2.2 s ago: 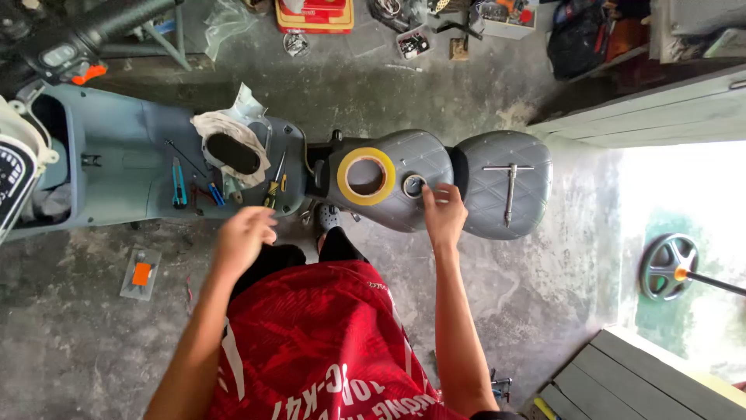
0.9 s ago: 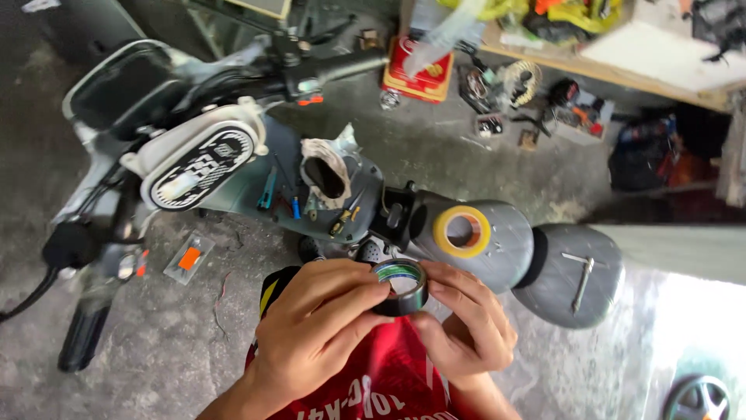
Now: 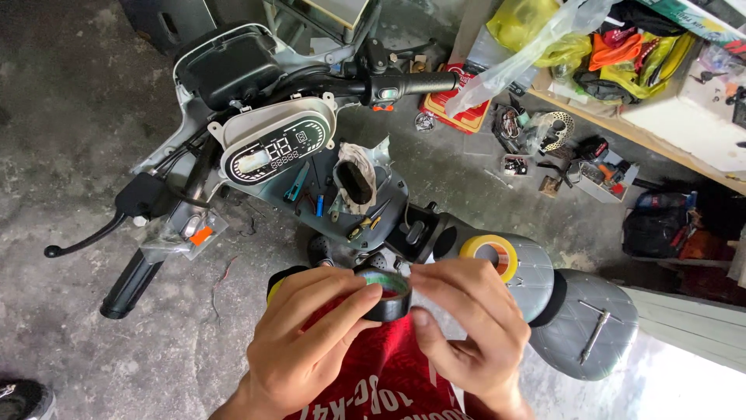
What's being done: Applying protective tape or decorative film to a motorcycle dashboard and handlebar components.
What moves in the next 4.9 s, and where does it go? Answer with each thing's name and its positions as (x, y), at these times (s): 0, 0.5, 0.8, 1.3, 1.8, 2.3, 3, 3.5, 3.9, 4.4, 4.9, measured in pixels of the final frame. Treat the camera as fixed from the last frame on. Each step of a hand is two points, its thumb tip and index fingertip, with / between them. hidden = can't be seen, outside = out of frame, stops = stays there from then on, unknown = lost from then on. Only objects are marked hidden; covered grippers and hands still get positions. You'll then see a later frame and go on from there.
black electrical tape roll: (384, 295) (382, 314) (377, 315) (365, 320) (344, 328) (325, 337) (278, 344) (267, 344) (240, 320) (246, 326) (245, 312)
left hand: (374, 316)/(370, 286) (372, 308)/(371, 275) (366, 306)/(367, 277) (353, 314)/(354, 289) (327, 325)/(321, 298) (289, 340)/(279, 318) (235, 354)/(213, 333) (216, 361)/(198, 344) (199, 393)/(160, 380) (224, 378)/(199, 374) (234, 332)/(237, 329)
right hand: (423, 300)/(432, 273) (399, 321)/(414, 300) (404, 326)/(411, 313) (387, 334)/(384, 293) (361, 338)/(346, 300) (341, 340)/(320, 300) (278, 343)/(247, 331) (266, 342)/(250, 333) (232, 318)/(221, 309) (222, 318)/(223, 309) (167, 313)/(155, 307)

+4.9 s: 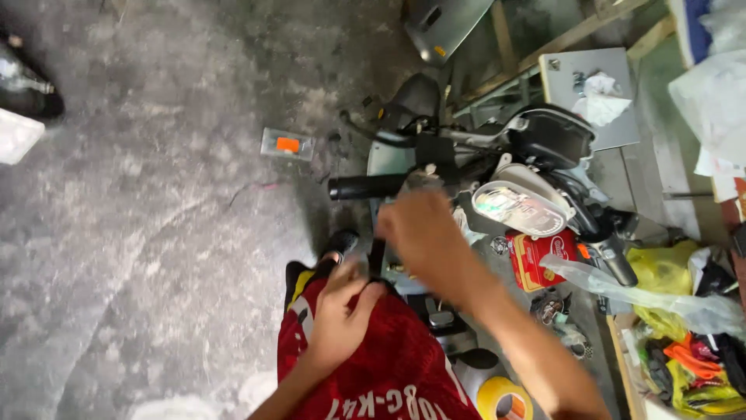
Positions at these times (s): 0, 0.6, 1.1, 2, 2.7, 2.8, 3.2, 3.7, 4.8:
black electrical tape roll: (364, 266) (351, 235) (348, 239) (351, 235) (349, 239) (349, 239) (349, 239) (349, 240) (345, 223)
left hand: (376, 283)/(375, 282) (360, 250)/(363, 249) (358, 251)/(361, 251) (360, 250)/(362, 249) (359, 252)/(362, 253) (359, 252)/(362, 253) (359, 253)/(363, 253) (360, 254)/(362, 254) (341, 247)/(332, 227)
right hand: (379, 232)/(386, 223) (340, 180)/(350, 175) (338, 180)/(350, 177) (343, 179)/(351, 175) (341, 183)/(353, 178) (341, 183)/(352, 178) (340, 183)/(353, 177) (340, 183)/(336, 170) (346, 235)/(350, 214)

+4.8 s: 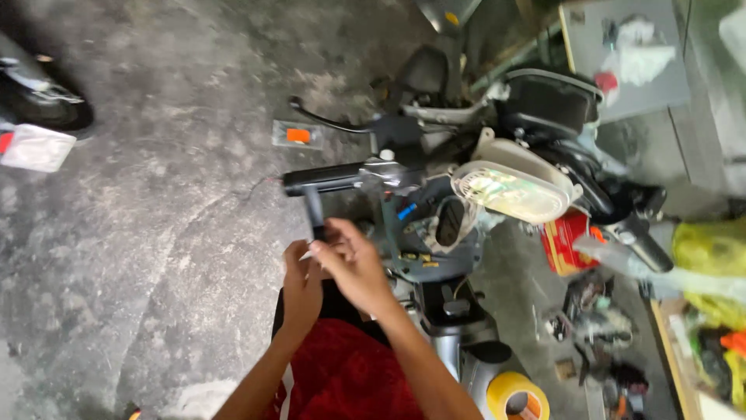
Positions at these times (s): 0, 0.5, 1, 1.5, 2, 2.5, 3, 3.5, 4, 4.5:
black electrical tape roll: (319, 237) (333, 243) (347, 250) (361, 256) (350, 252) (350, 254) (349, 255) (352, 282) (368, 315) (372, 332)
blue utility knife: hidden hidden hidden (284, 279) (316, 259) (326, 256) (325, 256) (275, 287) (348, 371) (355, 386)
left hand: (320, 261)/(310, 241) (415, 211)/(410, 195) (388, 226)/(385, 213) (293, 291)/(288, 280) (309, 270)/(296, 264) (317, 265)/(302, 267) (319, 263)/(302, 268) (298, 304)/(282, 298) (372, 343)/(361, 333) (376, 360)/(367, 348)

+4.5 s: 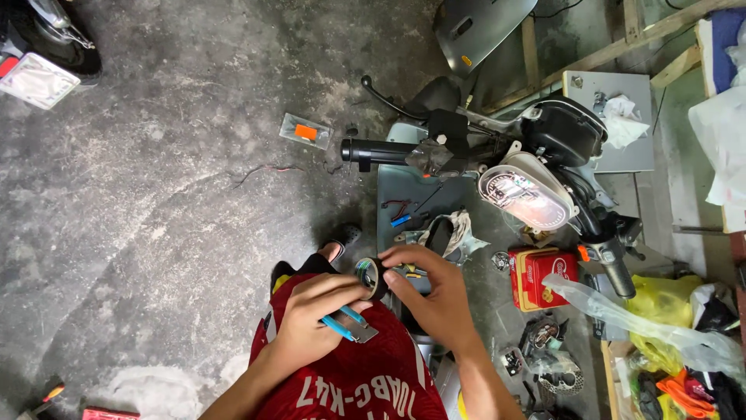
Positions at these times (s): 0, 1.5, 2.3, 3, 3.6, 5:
black electrical tape roll: (371, 278) (381, 217) (380, 207) stops
blue utility knife: (346, 323) (368, 254) (368, 243) (367, 243) (366, 239) (318, 228)
left hand: (369, 307)/(363, 292) (389, 239)/(379, 225) (387, 228)/(379, 212) (386, 226)/(377, 212) (385, 222)/(374, 210) (347, 214)/(348, 205)
right hand: (390, 277)/(388, 265) (374, 143)/(377, 143) (375, 138)/(379, 134) (373, 136)/(378, 133) (367, 135)/(375, 128) (373, 203)/(374, 182)

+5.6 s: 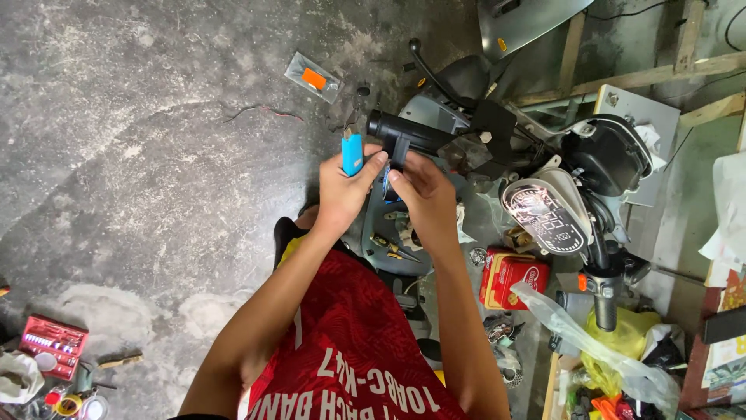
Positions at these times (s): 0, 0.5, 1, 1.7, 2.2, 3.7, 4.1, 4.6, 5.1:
left hand: (382, 156)/(382, 153) (377, 154)/(381, 149) (379, 156)/(382, 156) (382, 165)/(384, 167) (385, 165)/(388, 168) stops

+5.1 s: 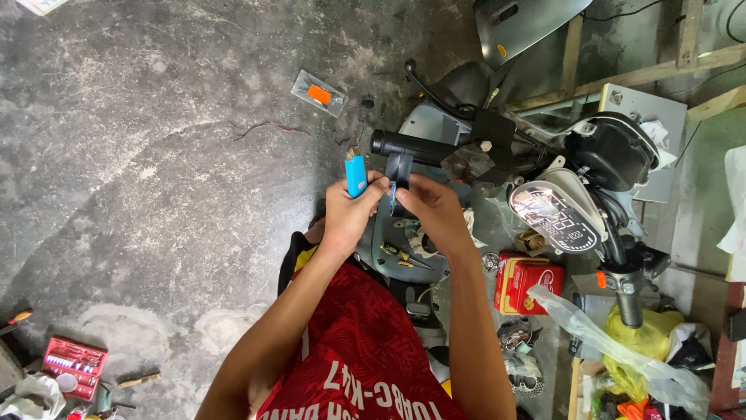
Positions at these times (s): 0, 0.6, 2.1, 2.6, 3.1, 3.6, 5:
blue utility knife: (356, 175) (354, 172) (356, 172) (356, 171) (356, 172) (354, 172) (352, 144)
left hand: (383, 182)/(387, 184) (382, 179)/(387, 181) (384, 180)/(389, 182) (384, 181)/(390, 182) (384, 180)/(389, 183) (383, 180)/(388, 182) (346, 152)/(357, 154)

